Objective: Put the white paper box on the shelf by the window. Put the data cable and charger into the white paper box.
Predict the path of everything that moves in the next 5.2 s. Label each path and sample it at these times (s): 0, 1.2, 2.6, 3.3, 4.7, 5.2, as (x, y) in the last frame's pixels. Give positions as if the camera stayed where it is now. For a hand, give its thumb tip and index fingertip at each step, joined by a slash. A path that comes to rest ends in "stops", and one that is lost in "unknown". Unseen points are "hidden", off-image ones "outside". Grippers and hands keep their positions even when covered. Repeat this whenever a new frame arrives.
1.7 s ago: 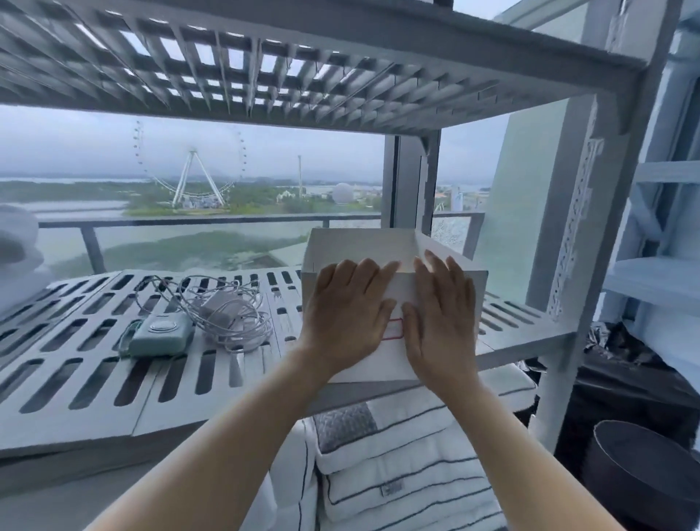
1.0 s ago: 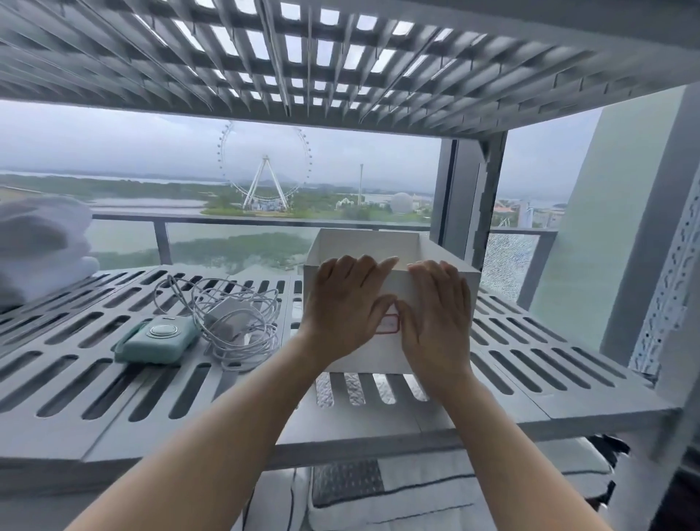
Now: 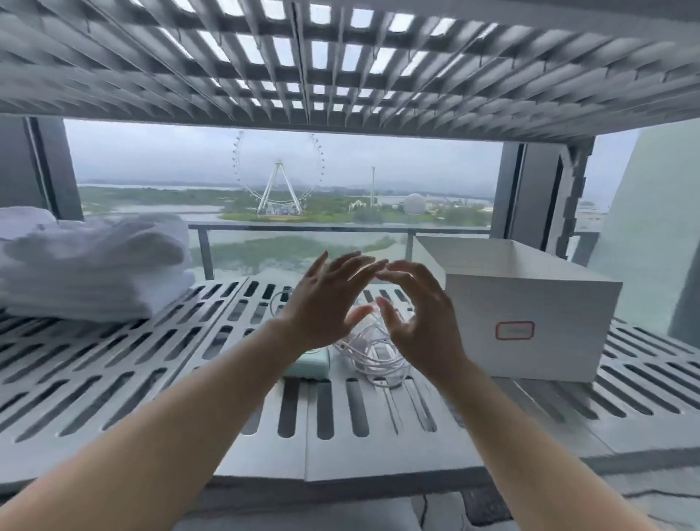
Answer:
white charger with data cable: (372, 345) (344, 327) (357, 305) (409, 218) (500, 239) (500, 267)
left hand: (374, 305)/(382, 255) (328, 342)/(336, 324) (321, 342)/(340, 293) (374, 279)/(378, 229) (458, 251)/(463, 253) (461, 259)/(477, 270)
right hand: (378, 299)/(380, 275) (349, 353)/(347, 311) (361, 321)/(367, 287) (411, 236)/(421, 191) (494, 255)/(501, 220) (492, 265)/(510, 245)

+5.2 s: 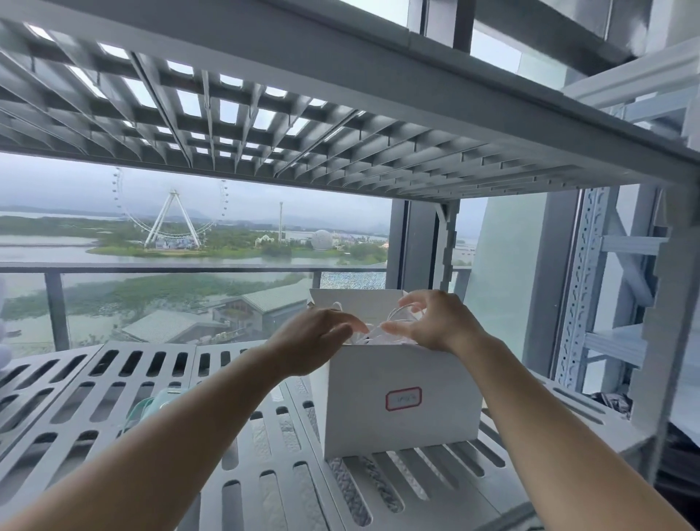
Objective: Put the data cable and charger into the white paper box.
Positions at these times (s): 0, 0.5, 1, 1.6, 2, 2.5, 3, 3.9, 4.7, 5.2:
white charger with data cable: (388, 327) (389, 337) hidden hidden hidden hidden hidden hidden hidden (419, 339)
small mint green device: (155, 407) (155, 407) (155, 407) (155, 407) (155, 407) (155, 407) (155, 407) (155, 407) (161, 419) (199, 399)
left hand: (350, 323)/(368, 331) (359, 329)/(369, 328) (360, 329)/(370, 328) (320, 322)/(325, 314) (330, 311)/(335, 301) (364, 314)/(377, 327) (330, 311)/(376, 312) (299, 322)/(306, 316) (149, 436)/(164, 396) (190, 410)/(208, 368)
right hand: (381, 325)/(396, 301) (400, 332)/(403, 332) (397, 335)/(408, 335) (347, 319)/(356, 316) (368, 313)/(370, 305) (402, 316)/(414, 345) (394, 326)/(393, 328) (330, 312)/(327, 310) (153, 456)/(172, 404) (197, 417)/(199, 393)

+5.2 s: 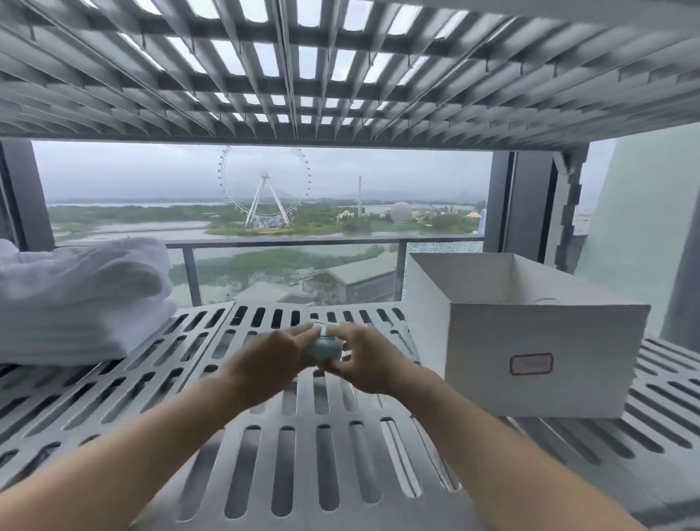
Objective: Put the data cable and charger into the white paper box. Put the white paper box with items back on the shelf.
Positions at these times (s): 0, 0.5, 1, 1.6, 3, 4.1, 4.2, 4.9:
white paper box with red label: (518, 335) (518, 335) (518, 335) (518, 335) (544, 342) (631, 419) (659, 445) hidden
small mint green device: (324, 347) (541, 239) (625, 261) (578, 262) hidden hidden hidden hidden
left hand: (314, 357)/(326, 323) (473, 276)/(474, 222) (523, 286)/(514, 257) (504, 311)/(505, 294) (531, 297)/(509, 309) (609, 462)/(554, 372) (628, 493)/(568, 396) unknown
right hand: (321, 363)/(321, 343) (499, 256)/(493, 235) (545, 273)/(536, 265) (531, 306)/(523, 297) (546, 288)/(539, 292) (634, 426)/(618, 354) (657, 446)/(646, 368) unknown

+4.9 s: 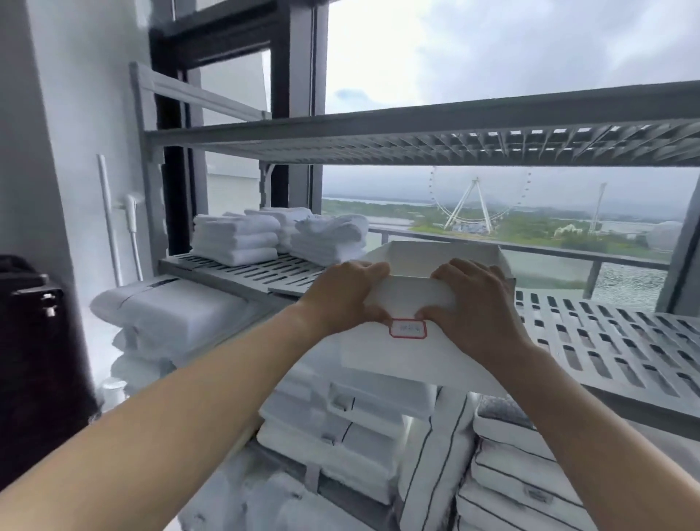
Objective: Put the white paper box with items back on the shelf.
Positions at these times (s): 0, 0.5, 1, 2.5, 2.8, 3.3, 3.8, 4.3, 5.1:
white paper box with red label: (424, 315) (103, 354) hidden hidden hidden hidden hidden hidden hidden
left hand: (391, 322)/(375, 289) (68, 382)/(50, 334) unknown
right hand: (418, 312)/(432, 285) (117, 373)/(141, 338) unknown

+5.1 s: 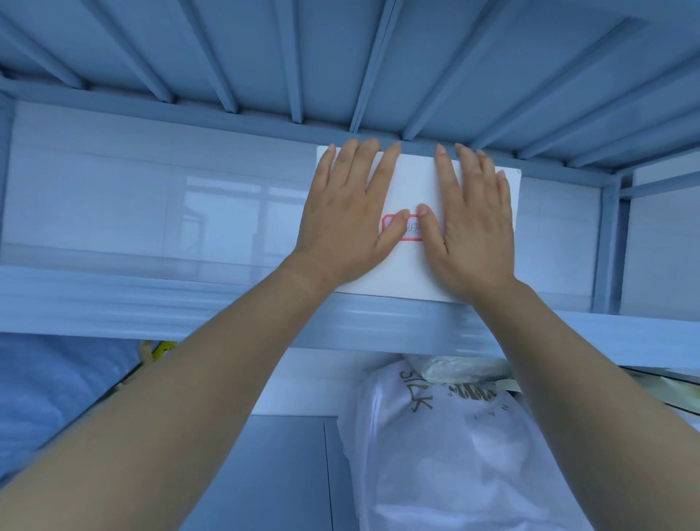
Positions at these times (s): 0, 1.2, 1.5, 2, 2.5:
white paper box with red label: (413, 224) (398, 231) (397, 233) (395, 234) (390, 235)
left hand: (402, 205)/(387, 145) (401, 233)/(385, 176) (398, 241)/(382, 178) (381, 253)/(389, 226) (376, 261)/(379, 244)
right hand: (426, 202)/(444, 148) (399, 229)/(423, 176) (399, 238)/(417, 185) (416, 258)/(413, 222) (407, 260)/(408, 228)

